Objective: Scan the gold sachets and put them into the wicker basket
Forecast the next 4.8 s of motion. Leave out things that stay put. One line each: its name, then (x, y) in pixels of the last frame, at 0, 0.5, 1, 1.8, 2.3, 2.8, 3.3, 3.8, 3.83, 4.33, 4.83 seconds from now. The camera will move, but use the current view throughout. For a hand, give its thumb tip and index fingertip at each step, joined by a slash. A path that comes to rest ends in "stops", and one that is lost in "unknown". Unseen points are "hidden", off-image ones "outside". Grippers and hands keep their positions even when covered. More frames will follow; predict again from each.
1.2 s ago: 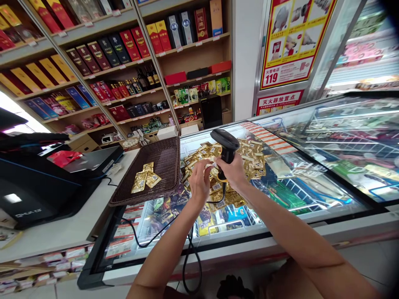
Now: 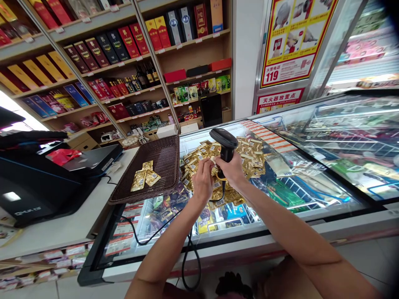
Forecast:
black barcode scanner: (226, 146) (228, 146) (227, 147) (232, 144) (238, 143) (236, 147) (236, 147) (227, 149) (226, 150) (213, 162) (204, 174)
gold sachet: (214, 167) (215, 166) (215, 164) (214, 158) (217, 156) (212, 160) (212, 160) (204, 166) (203, 166) (161, 175) (150, 171)
left hand: (210, 167)/(214, 164) (212, 167)/(215, 165) (212, 169)/(216, 168) (215, 175)/(220, 173) (173, 188)/(172, 190) (158, 199)/(157, 204) (159, 196)/(155, 201) (177, 193)/(169, 187) (186, 193)/(177, 183) (178, 174)/(177, 174) (148, 165)/(147, 166)
right hand: (214, 157)/(219, 153) (215, 157)/(220, 152) (216, 157)/(220, 150) (220, 153)/(226, 150) (223, 150)/(231, 149) (222, 154)/(230, 152) (221, 154)/(231, 152) (214, 157)/(220, 155) (213, 159)/(218, 156) (206, 164)/(205, 167) (197, 177)/(196, 177)

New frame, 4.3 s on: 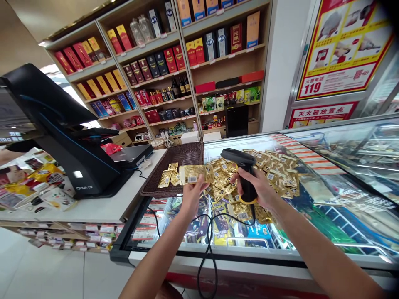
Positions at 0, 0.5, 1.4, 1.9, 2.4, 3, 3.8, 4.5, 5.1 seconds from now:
black barcode scanner: (244, 170) (233, 181) (231, 185) (255, 162) (251, 165) (239, 175) (232, 181) (241, 175) (241, 174)
gold sachet: (194, 174) (183, 170) (192, 164) (179, 176) (179, 176) hidden hidden hidden hidden
gold sachet: hidden hidden hidden hidden (217, 173) (203, 158) (178, 159) (180, 177) hidden
gold sachet: hidden hidden hidden hidden hidden hidden hidden (217, 171) (206, 165)
left hand: (206, 177)/(204, 177) (179, 164)/(178, 165) (180, 166)/(184, 165) (202, 160)/(202, 157) (213, 183)/(219, 168) (194, 158)/(192, 162) (177, 162)/(177, 165) (219, 183)/(228, 175) (204, 161)/(203, 163)
right hand: (237, 171)/(233, 173) (226, 182)/(224, 183) (220, 190)/(222, 192) (250, 161)/(247, 161) (246, 163)/(241, 164) (232, 177)/(230, 181) (224, 183)/(227, 188) (233, 175)/(235, 181) (232, 178)/(234, 182)

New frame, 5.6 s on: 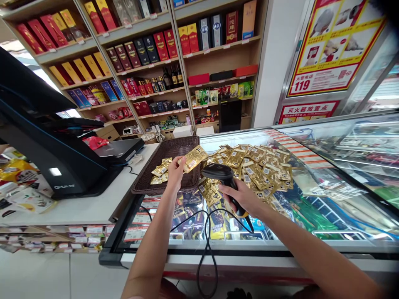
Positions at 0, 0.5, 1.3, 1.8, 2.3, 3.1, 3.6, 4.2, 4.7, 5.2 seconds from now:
black barcode scanner: (226, 181) (237, 173) (240, 171) (240, 171) (231, 178) (240, 170) (256, 161) (242, 166) stops
gold sachet: (194, 158) (173, 169) (173, 169) (173, 169) hidden hidden hidden hidden hidden hidden
gold sachet: hidden hidden (204, 195) (209, 201) (195, 162) (169, 166) hidden hidden hidden hidden
gold sachet: hidden hidden hidden hidden hidden hidden (229, 163) (210, 150) (209, 152) (173, 163)
right hand: (217, 186)/(224, 191) (229, 173)/(235, 183) (232, 169)/(236, 180) (232, 169)/(236, 179) (223, 182)/(227, 185) (232, 170)/(236, 179) (250, 156)/(252, 162) (234, 165)/(235, 171) (231, 169)/(233, 174) (234, 168)/(237, 174)

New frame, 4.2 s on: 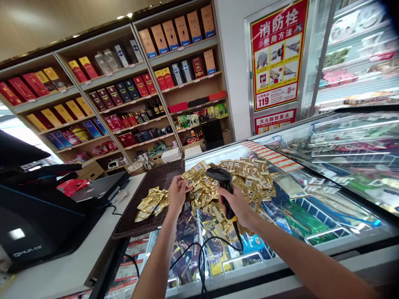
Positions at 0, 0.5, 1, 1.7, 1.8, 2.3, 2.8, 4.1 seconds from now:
black barcode scanner: (224, 186) (222, 188) (224, 188) (226, 187) (226, 187) (215, 199) (214, 201) (221, 190)
gold sachet: (195, 174) (194, 177) (161, 194) hidden hidden hidden hidden hidden
gold sachet: hidden hidden hidden (202, 189) (201, 190) (184, 183) (176, 186) (161, 198)
left hand: (188, 180)/(185, 180) (188, 182)/(184, 182) (163, 189)/(154, 182) (201, 198)/(207, 189) (200, 190)/(204, 187) (184, 174)/(185, 178) (174, 179)/(175, 183) (200, 189)/(198, 188)
right hand: (216, 187)/(220, 192) (214, 192)/(218, 196) (217, 190)/(221, 195) (218, 189)/(222, 194) (218, 189)/(222, 194) (208, 209)/(214, 210) (208, 213)/(215, 214) (214, 195)/(218, 197)

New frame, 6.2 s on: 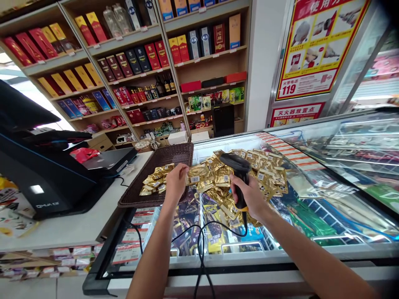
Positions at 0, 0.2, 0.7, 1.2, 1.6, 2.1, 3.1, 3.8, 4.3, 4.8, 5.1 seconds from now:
black barcode scanner: (239, 173) (230, 181) (224, 186) (239, 174) (246, 170) (243, 172) (232, 182) (239, 174) (240, 172) (229, 181) (229, 182)
gold sachet: (198, 174) (192, 169) (190, 167) (167, 175) (167, 175) (167, 175) hidden hidden hidden hidden hidden
gold sachet: hidden hidden hidden hidden (218, 178) (208, 176) (179, 162) (164, 163) stops
gold sachet: hidden hidden hidden hidden hidden hidden hidden (210, 162) (201, 156) (192, 164) (192, 164)
left hand: (188, 170)/(191, 171) (182, 168)/(184, 169) (179, 168)/(180, 167) (156, 168)/(150, 165) (228, 178)/(219, 174) (215, 175)/(211, 174) (175, 161)/(172, 164) (221, 165)/(214, 160) (196, 159)/(188, 154) (185, 166)/(179, 161) (185, 167)/(180, 162)
right hand: (229, 175)/(233, 181) (222, 185)/(225, 188) (217, 193)/(222, 198) (230, 176)/(234, 183) (237, 169)/(240, 175) (233, 172)/(236, 178) (223, 183)/(226, 189) (230, 174)/(231, 180) (231, 175)/(232, 179) (221, 188)/(223, 191) (221, 187)/(223, 191)

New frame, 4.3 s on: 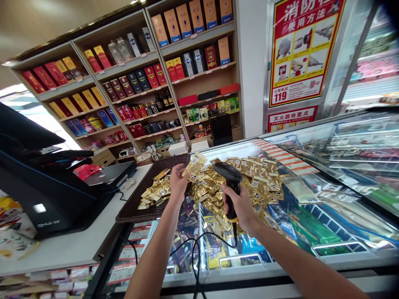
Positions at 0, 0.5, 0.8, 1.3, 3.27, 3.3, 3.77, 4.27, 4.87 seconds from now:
black barcode scanner: (231, 182) (220, 191) (220, 192) (225, 188) (230, 184) (231, 183) (232, 183) (232, 183) (223, 190)
gold sachet: (195, 167) (187, 176) (187, 176) (164, 188) hidden hidden hidden hidden hidden
gold sachet: hidden hidden hidden hidden hidden hidden (206, 185) (209, 183) (192, 183)
left hand: (191, 171)/(184, 166) (180, 178)/(175, 174) (181, 179)/(176, 174) (186, 176)/(185, 172) (166, 187)/(154, 182) (166, 187)/(154, 182) (214, 186)/(207, 182) (213, 193)/(207, 184) (189, 189)/(186, 187)
right hand: (221, 185)/(224, 189) (212, 198)/(216, 201) (212, 198)/(216, 201) (216, 192)/(220, 196) (221, 188)/(225, 193) (221, 187)/(226, 192) (223, 185)/(227, 191) (223, 186)/(226, 190) (214, 196)/(218, 199)

